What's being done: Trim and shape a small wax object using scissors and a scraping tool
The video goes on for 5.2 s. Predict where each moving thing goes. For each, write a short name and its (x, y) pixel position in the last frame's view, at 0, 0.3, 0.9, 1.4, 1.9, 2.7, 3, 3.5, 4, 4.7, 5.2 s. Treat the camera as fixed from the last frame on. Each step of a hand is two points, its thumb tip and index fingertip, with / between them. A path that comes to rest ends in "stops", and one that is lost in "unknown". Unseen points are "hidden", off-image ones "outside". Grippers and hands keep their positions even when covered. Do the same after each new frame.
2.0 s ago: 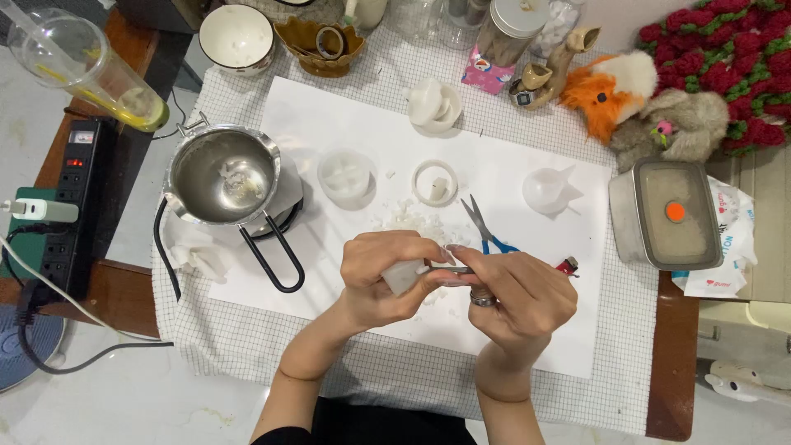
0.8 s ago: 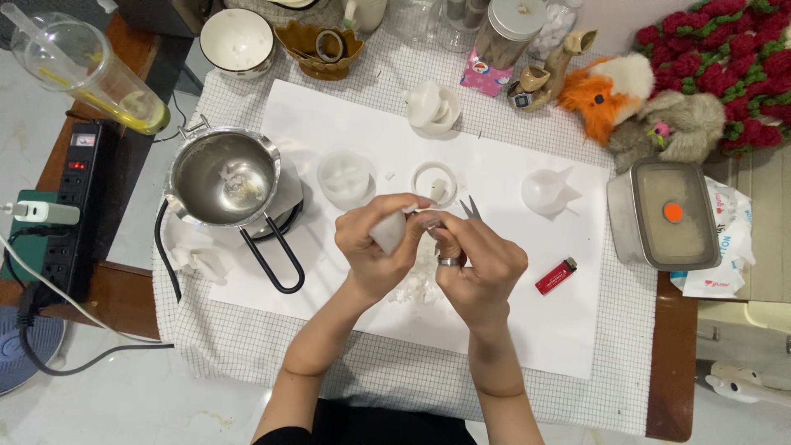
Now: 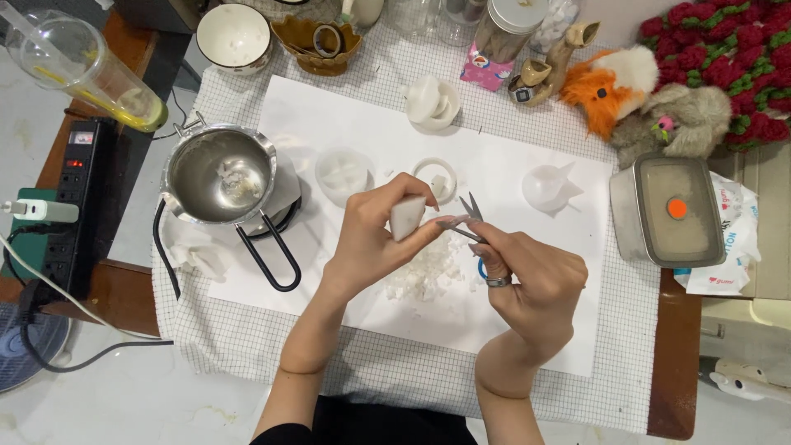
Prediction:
small white wax piece: (407, 216) (424, 201) (422, 236) (423, 257) (424, 252) (419, 242) (416, 253) (412, 269) (396, 268) (382, 248) (391, 224)
thin metal scraping tool: (473, 236) (475, 232) (464, 263) (466, 273) (468, 270) (469, 267) (470, 273) (467, 276) (454, 264) (465, 242) (494, 270)
left hand: (448, 217)/(435, 203) (438, 213)/(457, 160) (462, 280)/(454, 229) (462, 277)/(441, 261) (454, 267)/(463, 261) (464, 285)/(450, 206) (461, 278)/(439, 242) (455, 279)/(432, 259) (441, 265)/(422, 261) (441, 230)/(439, 229) (447, 223)/(429, 215)
right hand: (478, 240)/(472, 232) (488, 236)/(476, 227) (465, 262)/(467, 260) (478, 265)/(467, 261) (506, 268)/(466, 260) (465, 262)/(466, 258) (463, 272)/(468, 265) (466, 272)/(467, 265) (448, 265)/(447, 254) (462, 238)/(464, 227) (501, 276)/(501, 253)

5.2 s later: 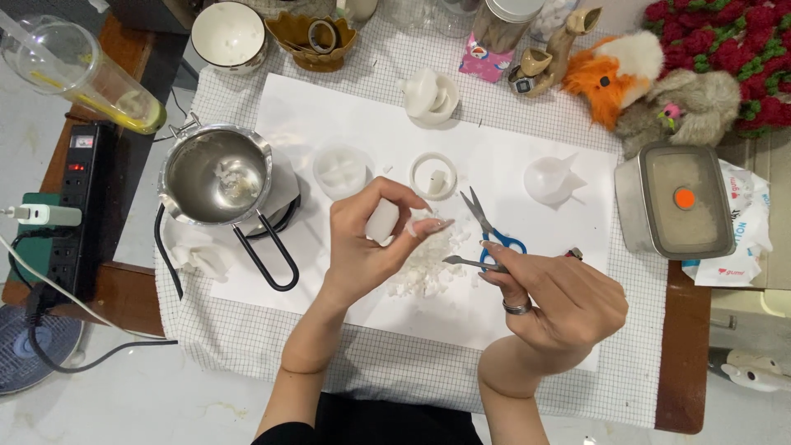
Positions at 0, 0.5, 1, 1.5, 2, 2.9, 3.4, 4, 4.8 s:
small white wax piece: (382, 221) (415, 224) (418, 236) (415, 245) (406, 252) (403, 269) (402, 238) (406, 261) (395, 259)
thin metal scraping tool: (487, 266) (482, 266) (468, 265) (460, 272) (456, 272) (455, 273) (452, 264) (456, 273) (447, 261)
left hand: (439, 219)/(420, 211) (434, 247)/(407, 156) (454, 285)/(439, 201) (450, 277)/(436, 228) (446, 278)/(426, 238) (445, 275)/(426, 257) (446, 265)/(419, 214) (448, 281)/(428, 247) (436, 263)/(417, 251)
right hand: (495, 272)/(495, 249) (488, 273)/(484, 250) (469, 268)/(469, 248) (485, 250)/(462, 257) (456, 265)/(459, 255) (456, 271)/(456, 256) (445, 263)/(449, 251) (450, 270)/(454, 255) (447, 261)/(450, 245)

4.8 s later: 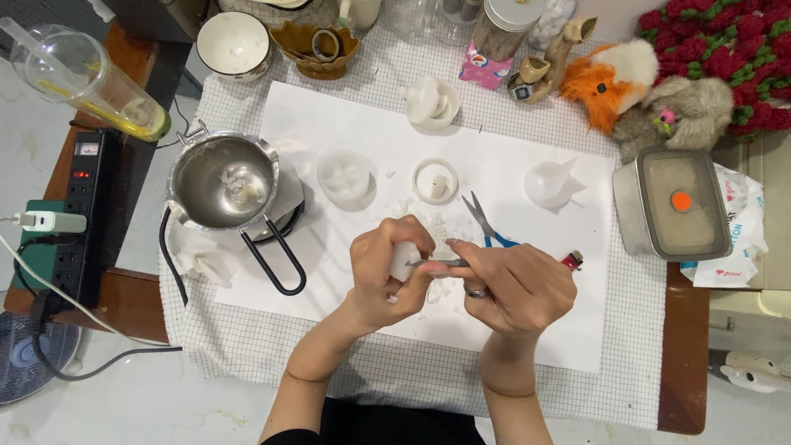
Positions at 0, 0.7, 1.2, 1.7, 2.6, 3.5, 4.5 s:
small white wax piece: (404, 261) (404, 249) (392, 223) (400, 204) (425, 210) (426, 243) (427, 241)
thin metal scraping tool: (455, 262) (460, 252) (485, 233) (485, 241) (492, 222) (474, 250) (474, 232)
left hand: (445, 264)/(425, 253) (450, 245)/(423, 250) (451, 236)/(427, 222) (427, 193)/(414, 204) (424, 229)/(445, 169) (407, 265)/(462, 213) (457, 260)/(448, 219)
right hand: (455, 262)/(457, 246) (462, 253)/(460, 234) (494, 231)/(494, 221) (490, 239)/(490, 234) (500, 233)/(500, 224) (481, 246)/(482, 246) (495, 248)/(482, 238)

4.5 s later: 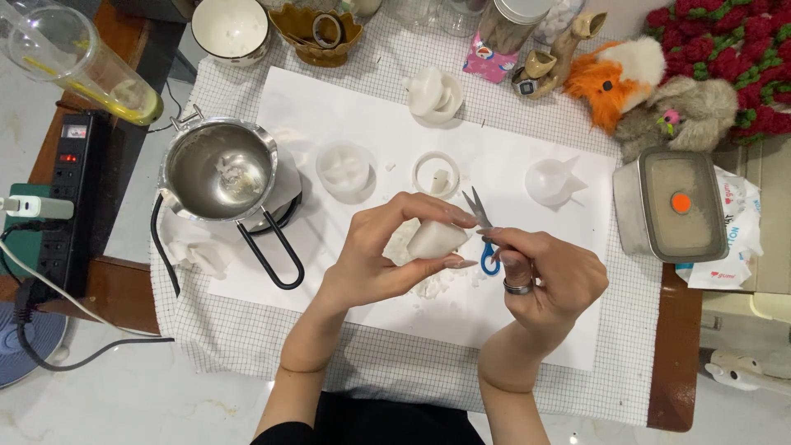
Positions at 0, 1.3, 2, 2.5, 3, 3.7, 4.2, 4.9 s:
small white wax piece: (436, 240) (417, 256) (403, 255) (402, 252) (405, 248) (409, 248) (409, 251) (403, 256)
thin metal scraping tool: (483, 231) (455, 253) (422, 254) (415, 259) (413, 261) (446, 250) (437, 252) (431, 255)
left hand: (467, 261)/(459, 218) (479, 285)/(445, 242) (465, 269)/(420, 241) (458, 277)/(418, 240) (456, 289)/(419, 237) (467, 262)/(428, 239) (462, 259)/(424, 240) (461, 275)/(412, 246)
right hand: (505, 249)/(490, 238) (458, 256)/(456, 255) (444, 255)/(446, 273) (439, 267)/(445, 273) (437, 268)/(442, 269) (459, 257)/(462, 257) (451, 254)/(455, 259) (439, 267)/(449, 262)

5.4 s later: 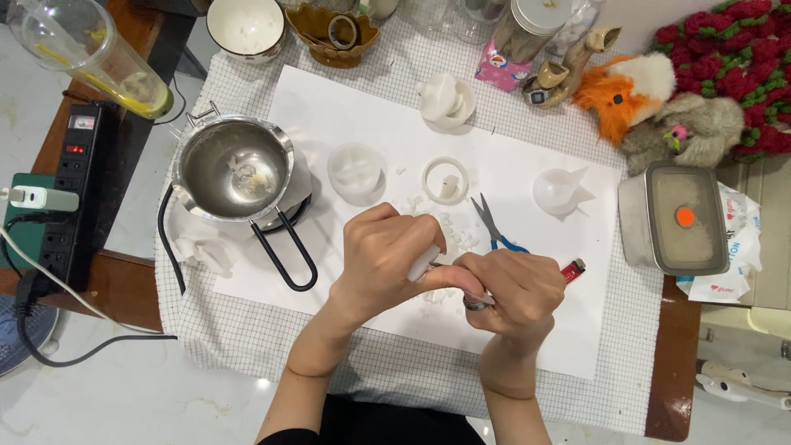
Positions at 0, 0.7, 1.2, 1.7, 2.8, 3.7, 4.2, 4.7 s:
small white wax piece: (423, 262) (421, 259) (423, 254) (425, 250) (409, 221) (566, 104) (562, 87) (520, 107)
thin metal scraping tool: (441, 265) (432, 266) (429, 265) hidden (484, 247) (463, 224) (490, 241) (529, 227)
left hand: (481, 292)/(433, 253) (476, 290)/(429, 251) (475, 289)/(430, 248) (474, 284)/(428, 246) (463, 232)/(437, 215) (609, 113)/(642, 69) (607, 103)/(631, 48) (562, 128)/(583, 59)
right hand: (453, 278)/(461, 273) (450, 275)/(458, 272) (454, 271)/(464, 278) (452, 268)/(463, 278) (491, 246)/(487, 242) (424, 220)/(428, 233) (442, 235)/(454, 233) (514, 214)/(504, 214)

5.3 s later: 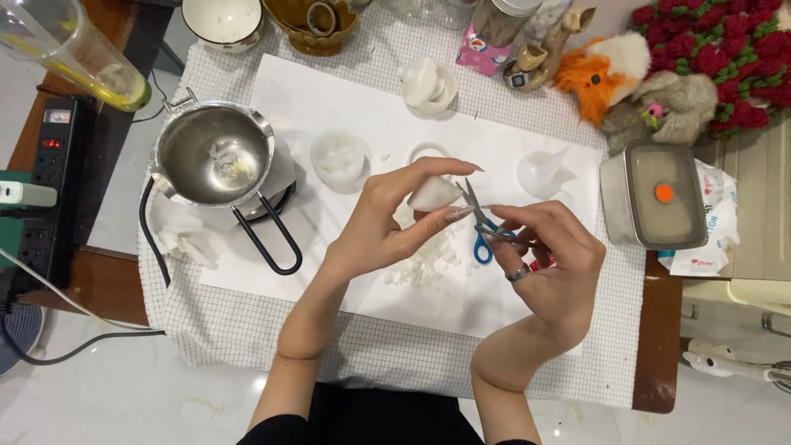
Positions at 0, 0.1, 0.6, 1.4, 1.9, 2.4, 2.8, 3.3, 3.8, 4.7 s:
small white wax piece: (434, 194) (432, 197) (428, 209) (428, 238) (421, 253) (415, 258) (411, 259) (401, 231) (409, 229) (437, 229)
thin metal scraping tool: (497, 232) (501, 224) (469, 236) (455, 244) (451, 248) (447, 247) (443, 244) (471, 227) (482, 232) (488, 237)
left hand: (466, 208)/(474, 166) (461, 220)/(470, 180) (468, 272)/(451, 192) (474, 249)/(462, 217) (469, 249)/(458, 231) (466, 243)/(452, 234) (460, 238)/(450, 235) (456, 218)/(446, 215) (472, 227)/(464, 216) (474, 247)/(463, 224)
right hand: (489, 229)/(496, 210) (503, 231)/(507, 224) (489, 245)/(473, 238) (478, 251)/(468, 249) (476, 255)/(467, 252) (470, 249)/(462, 248) (466, 245)/(459, 246) (472, 226)/(468, 218) (495, 233)/(493, 223) (502, 244)/(497, 233)

